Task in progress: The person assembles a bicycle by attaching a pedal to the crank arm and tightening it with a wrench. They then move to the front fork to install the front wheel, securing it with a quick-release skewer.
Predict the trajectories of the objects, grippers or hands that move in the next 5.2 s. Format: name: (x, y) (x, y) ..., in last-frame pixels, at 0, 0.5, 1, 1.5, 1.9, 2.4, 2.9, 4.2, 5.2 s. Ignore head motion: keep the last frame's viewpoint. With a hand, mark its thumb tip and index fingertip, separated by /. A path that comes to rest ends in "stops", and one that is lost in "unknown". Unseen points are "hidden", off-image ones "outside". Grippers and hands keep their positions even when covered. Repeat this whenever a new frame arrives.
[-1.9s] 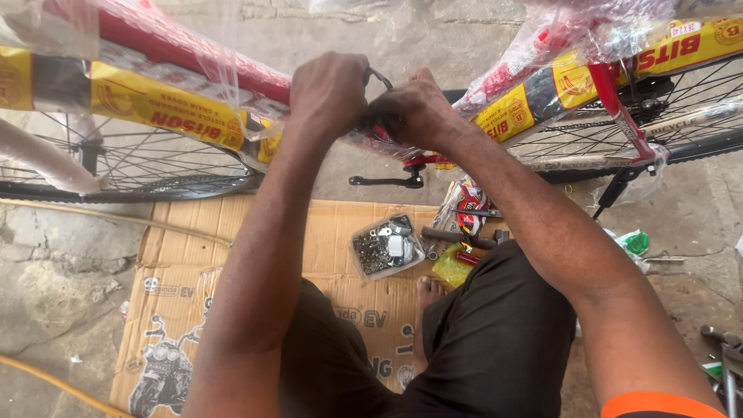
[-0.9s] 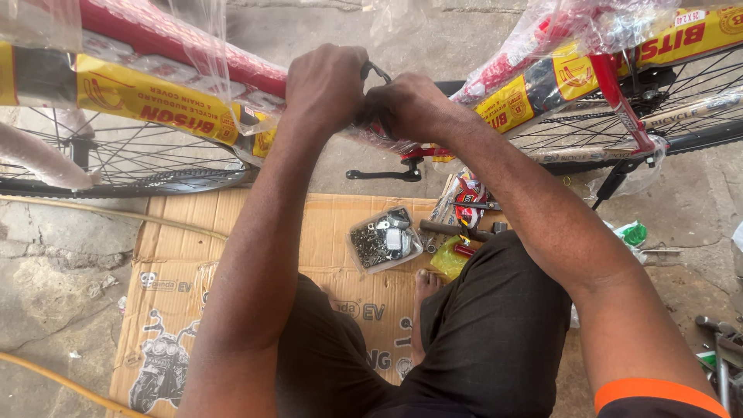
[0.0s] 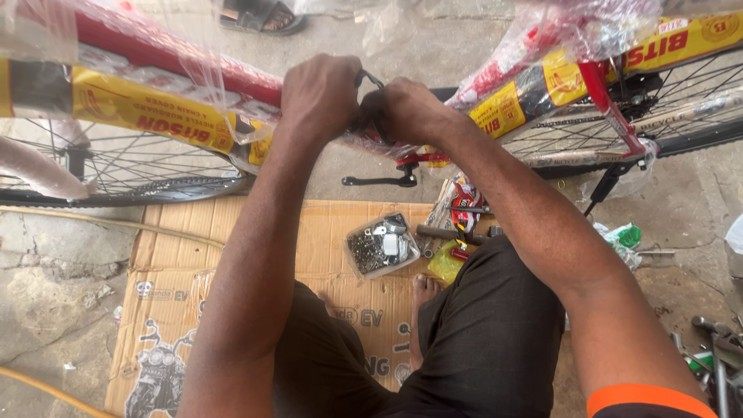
black bottle cage: (366, 100) (367, 89) (371, 93) (374, 98) (374, 103) (377, 112) (375, 112) (378, 127) (374, 129)
left hand: (349, 82)/(350, 86) (353, 83)/(351, 74) (360, 86)/(351, 78) (356, 92)/(357, 80) (359, 102)/(356, 86) (356, 100)/(358, 92) (363, 106)/(354, 101) (362, 122)/(361, 108) (357, 132)/(354, 116)
right hand: (374, 120)/(362, 125) (373, 108)/(367, 108) (370, 112)/(366, 116) (374, 113)/(371, 118) (383, 123)/(374, 124) (379, 128)/(372, 132) (377, 128)/(372, 129) (381, 145)/(376, 148) (376, 149)/(375, 149)

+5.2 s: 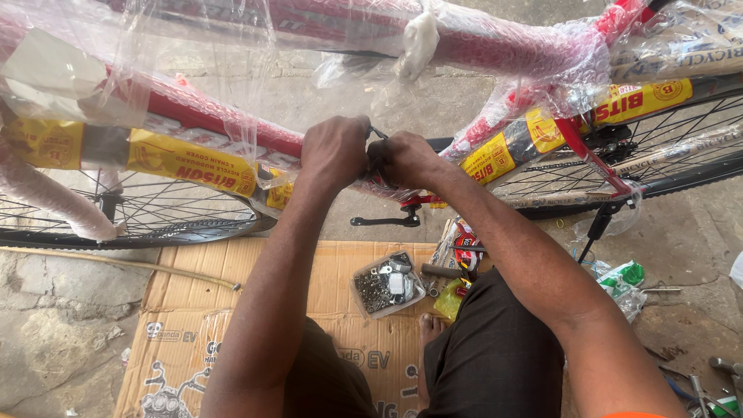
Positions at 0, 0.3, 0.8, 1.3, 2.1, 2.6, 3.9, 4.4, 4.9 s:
black bottle cage: (374, 149) (373, 150) (376, 151) (376, 153) (375, 173) (368, 152) (383, 158) (379, 154) (379, 153)
red-handled screwdriver: (462, 277) (462, 277) (462, 277) (462, 277) (462, 277) (452, 282) (452, 115) stops
left hand: (361, 149)/(359, 138) (363, 150)/(356, 142) (364, 152)/(359, 144) (364, 155)/(359, 147) (356, 154)/(352, 147) (357, 126)/(349, 92) (389, 134)/(393, 129) stops
right hand: (376, 164)/(374, 164) (375, 166)/(373, 167) (376, 166)/(373, 167) (379, 170)/(376, 172) (477, 256)/(479, 253) (456, 287)/(458, 282) (476, 102)/(499, 78) stops

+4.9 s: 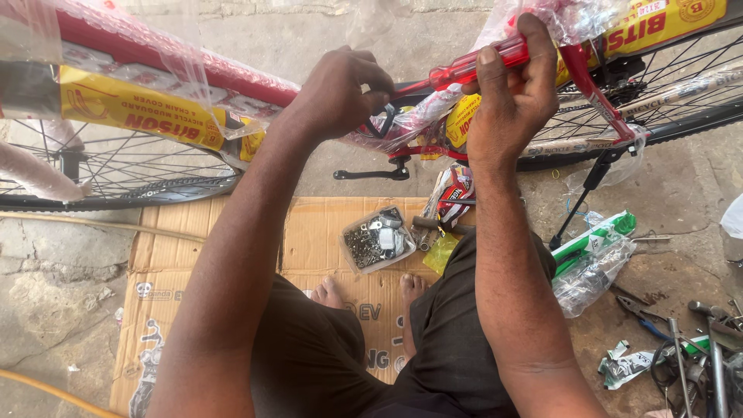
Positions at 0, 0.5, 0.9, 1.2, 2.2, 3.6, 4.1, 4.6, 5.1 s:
red-handled screwdriver: (460, 71) (461, 70) (498, 78) (524, 85) (562, 71) hidden (546, 21) (526, 26) (510, 57)
left hand: (384, 97)/(392, 92) (386, 101)/(392, 92) (388, 102)/(394, 96) (388, 107)/(395, 100) (393, 114)/(402, 99) (391, 104)/(399, 90) (394, 111)/(402, 96) stops
right hand: (491, 57)/(524, 22) (488, 54)/(519, 23) (492, 58)/(521, 29) (500, 66)/(526, 34) (475, 47)/(521, 13) (456, 38)/outside (466, 50)/outside (465, 39)/outside (462, 43)/outside

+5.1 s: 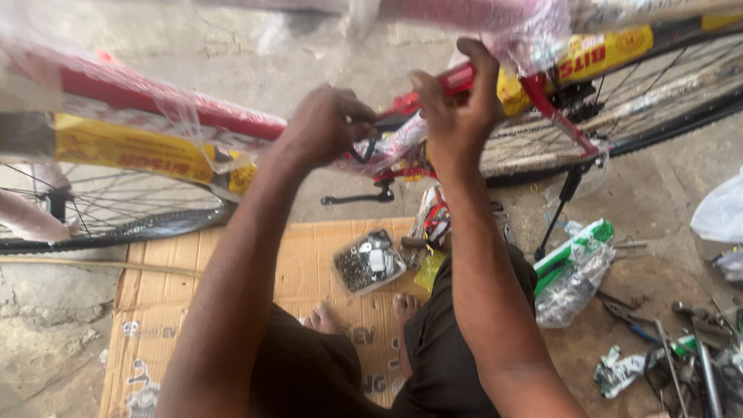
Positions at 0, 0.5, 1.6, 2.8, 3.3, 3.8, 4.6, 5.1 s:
black bottle cage: (362, 147) (367, 143) (355, 130) (331, 169) stops
red-handled screwdriver: (421, 96) (432, 92) (433, 101) (440, 101) (433, 111) (423, 114) (423, 158) (425, 156)
left hand: (372, 132)/(376, 124) (378, 121)/(379, 116) (334, 99)/(337, 94) (321, 84)/(324, 74) (350, 164)/(310, 161) (347, 147)/(319, 134) (343, 179)/(314, 168) (344, 177)/(312, 167)
right hand: (419, 77)/(460, 41) (432, 85)/(464, 43) (439, 90)/(471, 44) (446, 84)/(481, 47) (438, 114)/(481, 104) (443, 110)/(443, 95) (439, 161)/(442, 147) (445, 159)/(440, 134)

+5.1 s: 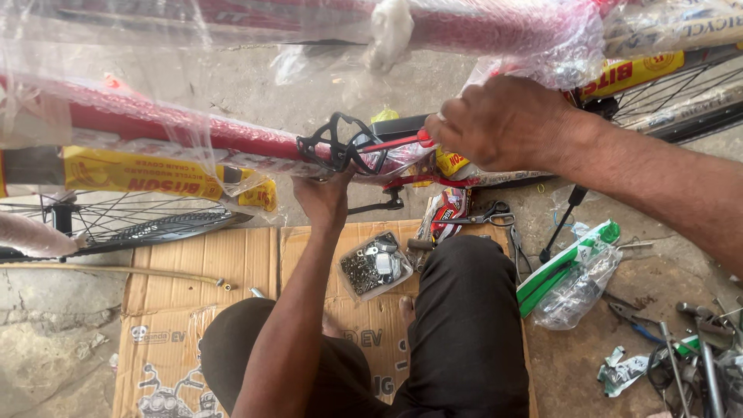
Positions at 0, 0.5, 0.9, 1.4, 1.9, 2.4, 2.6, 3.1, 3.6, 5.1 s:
red-handled screwdriver: (432, 137) (435, 138) (434, 136) (436, 144) (419, 133) (431, 128) (424, 122) (446, 135) (411, 124) (397, 125)
left hand: (353, 160)/(322, 150) (357, 163)/(329, 155) (358, 165)/(325, 158) (355, 168)/(320, 162) (354, 166)/(330, 159) (297, 169)/(291, 159) (314, 158)/(296, 148) (322, 155)/(307, 152) (309, 151)/(277, 146) (310, 159)/(282, 151)
right hand: (451, 140)/(447, 116) (453, 150)/(458, 127) (426, 149)/(446, 137) (454, 138)/(432, 122) (428, 131)/(430, 126) (438, 122)/(436, 103) (423, 139)/(443, 110) (447, 154)/(460, 130) (429, 133)/(432, 118) (448, 124)/(485, 59)

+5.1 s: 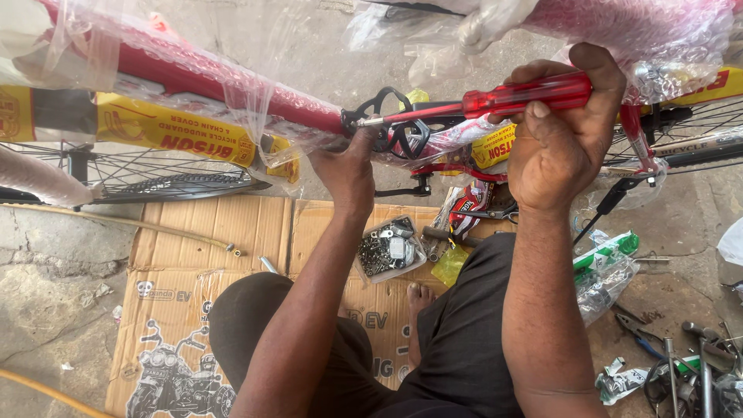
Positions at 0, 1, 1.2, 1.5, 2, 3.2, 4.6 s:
right hand: (533, 110)/(584, 49) (514, 76)/(579, 44) (511, 95)/(581, 57) (509, 95)/(578, 58) (523, 94)/(572, 55) (527, 99)/(565, 56) (520, 99)/(558, 52)

